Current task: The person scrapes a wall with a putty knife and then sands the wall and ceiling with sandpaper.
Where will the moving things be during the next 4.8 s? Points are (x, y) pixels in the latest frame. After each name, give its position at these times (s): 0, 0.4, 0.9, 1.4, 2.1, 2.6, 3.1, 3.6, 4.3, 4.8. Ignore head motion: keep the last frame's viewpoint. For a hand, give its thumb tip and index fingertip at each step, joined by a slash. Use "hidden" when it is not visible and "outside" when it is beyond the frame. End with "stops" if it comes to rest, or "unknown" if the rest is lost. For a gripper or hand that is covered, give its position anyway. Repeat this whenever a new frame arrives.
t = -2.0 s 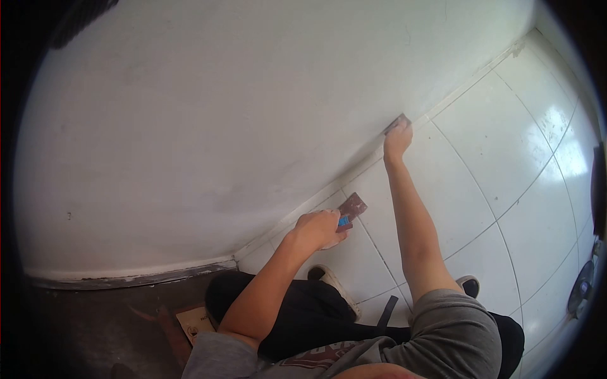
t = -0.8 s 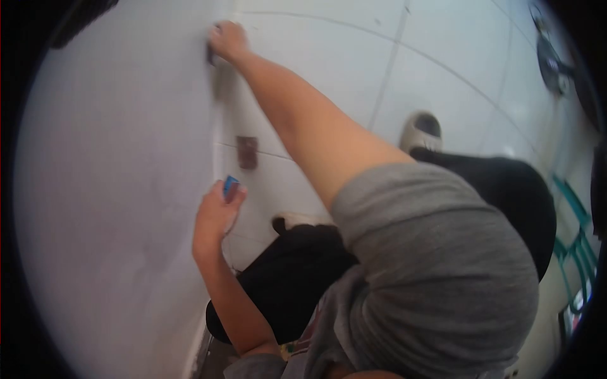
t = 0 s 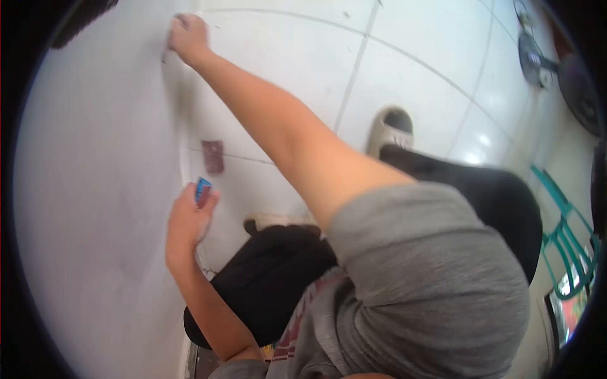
folded sandpaper sheet, brown with pale blue back: (173, 38) (178, 113) hidden hidden hidden hidden hidden hidden hidden hidden
rolled sandpaper, brown with bright blue inside: (202, 192) (244, 211) (194, 264) (131, 255) (126, 153) (103, 116) (200, 71) (142, 149) (154, 139) (154, 144)
left hand: (215, 193)/(201, 198) (252, 216)/(236, 213) (204, 277)/(191, 261) (144, 277)/(135, 253) (119, 187)/(131, 143) (101, 139)/(111, 122) (184, 101)/(196, 75) (142, 174)/(148, 164) (156, 161)/(160, 156) (154, 169)/(160, 159)
right hand: (174, 24)/(173, 32) (175, 79)/(175, 101) unknown

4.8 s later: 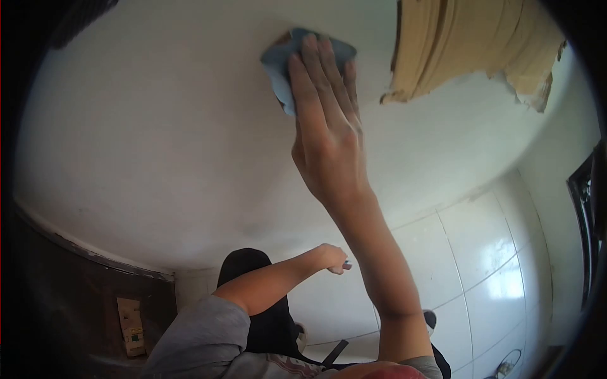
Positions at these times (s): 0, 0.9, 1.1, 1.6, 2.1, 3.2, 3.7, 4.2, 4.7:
folded sandpaper sheet, brown with pale blue back: (303, 64) (363, 147) (369, 172) (365, 167) (361, 110) (395, 148) (438, 178) (415, 167) (430, 171)
rolled sandpaper, brown with bright blue inside: (346, 265) (368, 291) (348, 281) (305, 196) (366, 40) (330, 257) (336, 284) (346, 284) (346, 286)
left hand: (334, 270)/(335, 268) (360, 297)/(359, 293) (342, 287)/(338, 284) (342, 204)/(322, 211) (413, 61)/(366, 57) (330, 259)/(330, 253) (338, 294)/(327, 287) (349, 292)/(337, 286) (350, 296)/(337, 289)
right hand: (309, 107)/(295, 63) (363, 167)/(364, 140) (372, 188)/(370, 165) (350, 177)/(355, 155) (356, 138)/(353, 102) (380, 173)/(395, 145) (427, 187)/(443, 176) (398, 175)/(419, 158) (412, 177)/(430, 165)

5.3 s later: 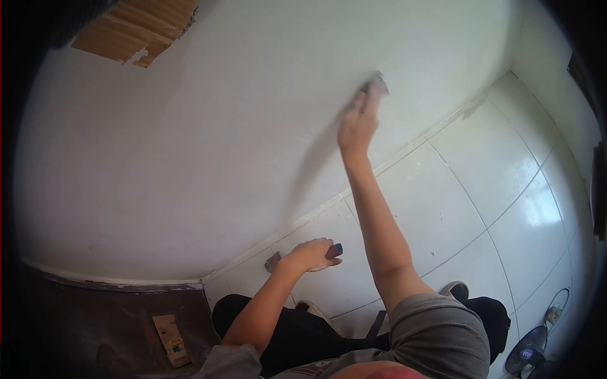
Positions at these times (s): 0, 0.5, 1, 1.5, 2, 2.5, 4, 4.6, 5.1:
folded sandpaper sheet, brown with pale blue back: (376, 86) (380, 109) (298, 102) (269, 73) (295, 42) (297, 81) (320, 135) (308, 154) (302, 161)
rolled sandpaper, brown with bright blue inside: (334, 251) (333, 250) (333, 249) (333, 248) (330, 249) (325, 254) (317, 280) (310, 254) (292, 243)
left hand: (340, 261)/(325, 256) (338, 262)/(325, 255) (338, 260)/(325, 251) (337, 259)/(326, 250) (334, 259)/(321, 253) (330, 263)/(316, 258) (323, 287)/(310, 284) (315, 261)/(301, 258) (297, 253)/(284, 247)
right hand: (361, 95)/(375, 79) (365, 111)/(384, 98) (276, 120)/(278, 92) (242, 99)/(249, 51) (269, 54)/(289, 16) (272, 95)/(295, 60) (308, 143)/(324, 120) (303, 161)/(306, 137) (294, 170)/(302, 148)

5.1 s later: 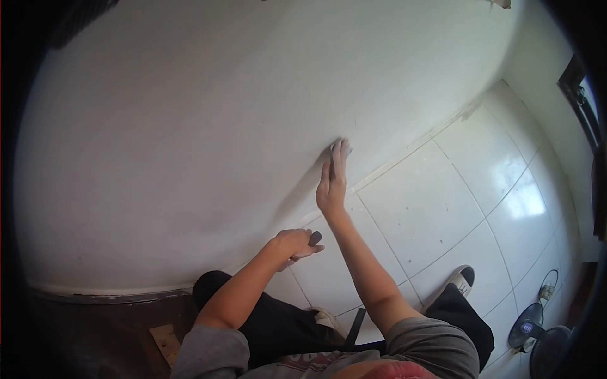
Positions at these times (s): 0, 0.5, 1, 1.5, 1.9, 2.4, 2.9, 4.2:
folded sandpaper sheet, brown with pale blue back: (338, 153) (346, 145) (345, 148) (347, 152) (356, 148) (348, 152) (344, 149) (322, 148)
rolled sandpaper, brown with bright blue inside: (314, 239) (316, 239) (300, 238) (300, 236) (299, 236) (299, 238) (298, 240) (298, 245)
left hand: (322, 248)/(304, 243) (319, 246)/(311, 240) (306, 248)/(297, 240) (307, 245)/(302, 237) (305, 246)/(296, 240) (304, 249)/(296, 232) (303, 249)/(297, 238) (303, 254)/(295, 249)
right hand: (329, 162)/(339, 140) (334, 158)/(342, 135) (339, 162)/(343, 139) (340, 166)/(342, 145) (352, 160)/(355, 143) (356, 162)/(356, 153) (351, 163)/(353, 147) (324, 171)/(323, 142)

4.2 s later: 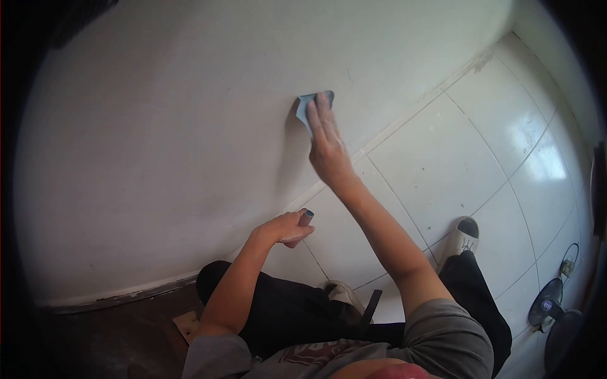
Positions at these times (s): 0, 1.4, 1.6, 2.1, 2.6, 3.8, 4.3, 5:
folded sandpaper sheet, brown with pale blue back: (314, 107) (373, 111) (364, 108) (348, 111) (364, 129) (353, 113) (342, 120) (363, 128)
rolled sandpaper, brown with bright blue inside: (305, 218) (313, 221) (328, 221) (337, 233) (338, 265) (332, 231) stops
left hand: (311, 228)/(303, 223) (316, 230)/(311, 222) (330, 233)/(325, 224) (342, 240)/(338, 227) (346, 272)/(339, 261) (336, 240)/(333, 226) stops
right hand: (321, 133)/(313, 101) (363, 117)/(376, 99) (348, 117)/(364, 97) (333, 124)/(349, 101) (355, 138)/(366, 122) (341, 131)/(347, 108) (339, 138)/(339, 116) (354, 139)/(362, 122)

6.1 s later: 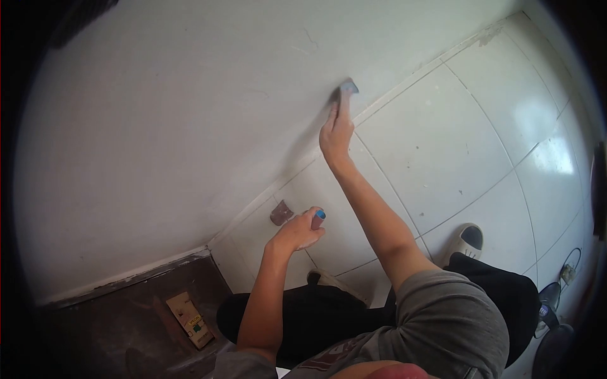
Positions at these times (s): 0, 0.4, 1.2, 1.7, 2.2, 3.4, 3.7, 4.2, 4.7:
folded sandpaper sheet, brown with pale blue back: (347, 90) (346, 93) (339, 92) (343, 91) (344, 87) (345, 93) (349, 105) (352, 96) (353, 95)
right hand: (333, 110)/(344, 89) (331, 114)/(342, 92) (335, 106)/(344, 88) (329, 110)/(340, 89) (342, 97)/(349, 85) (332, 108)/(343, 88) (341, 115)/(350, 101) (339, 111)/(350, 91) (341, 110)/(346, 93)

